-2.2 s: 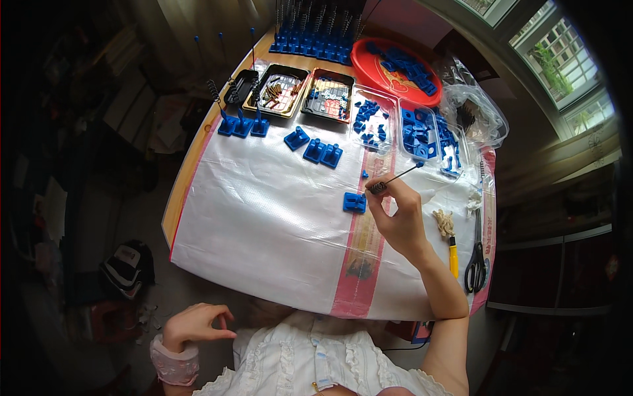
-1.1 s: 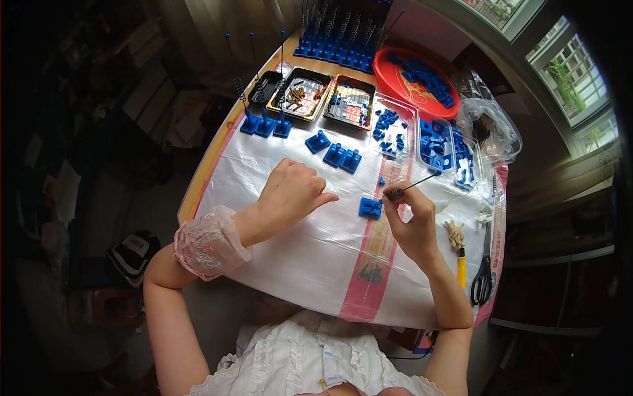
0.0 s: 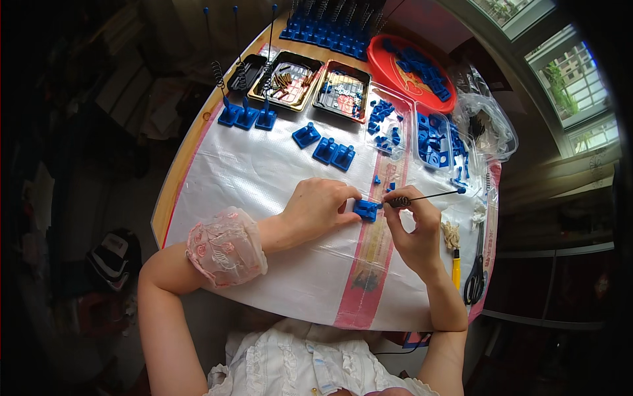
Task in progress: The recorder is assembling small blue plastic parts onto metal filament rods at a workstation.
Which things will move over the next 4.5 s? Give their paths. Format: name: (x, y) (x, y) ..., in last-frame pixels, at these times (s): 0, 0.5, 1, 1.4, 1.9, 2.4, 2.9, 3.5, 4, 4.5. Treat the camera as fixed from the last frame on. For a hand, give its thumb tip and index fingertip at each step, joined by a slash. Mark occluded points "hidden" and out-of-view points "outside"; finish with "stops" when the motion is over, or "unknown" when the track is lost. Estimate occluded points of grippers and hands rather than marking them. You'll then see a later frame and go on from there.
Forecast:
black coiled metal rod with blue tips: (419, 199) (429, 208) (432, 208) (437, 212) (433, 209) (426, 202) (408, 191) (406, 191) (412, 193) (421, 199)
right hand: (385, 208)/(388, 199) (392, 213)/(393, 202) (393, 215)/(393, 203) (398, 219)/(396, 206) (394, 216)/(393, 203) (388, 210)/(390, 201) (383, 207)/(385, 197) (381, 207)/(382, 198) (383, 207)/(385, 198) (387, 209)/(388, 200)

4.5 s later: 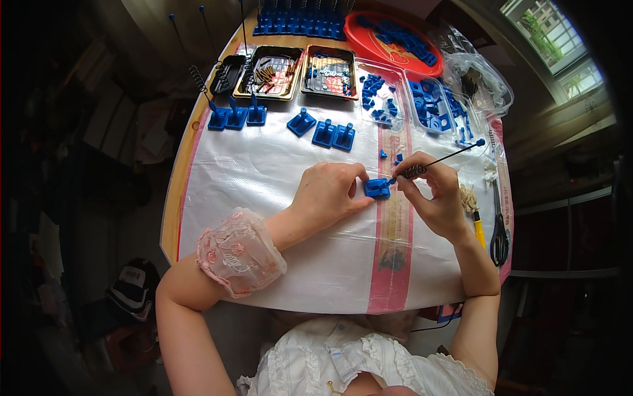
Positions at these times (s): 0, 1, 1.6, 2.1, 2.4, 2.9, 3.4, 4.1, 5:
black coiled metal rod with blue tips: (431, 163) (438, 166) (449, 170) (453, 171) (451, 171) (446, 171) stops
right hand: (398, 181)/(398, 171) (401, 182)/(400, 172) (410, 182)/(406, 173) (412, 181)/(408, 173) (411, 182)/(408, 173) (406, 182)/(404, 174) stops

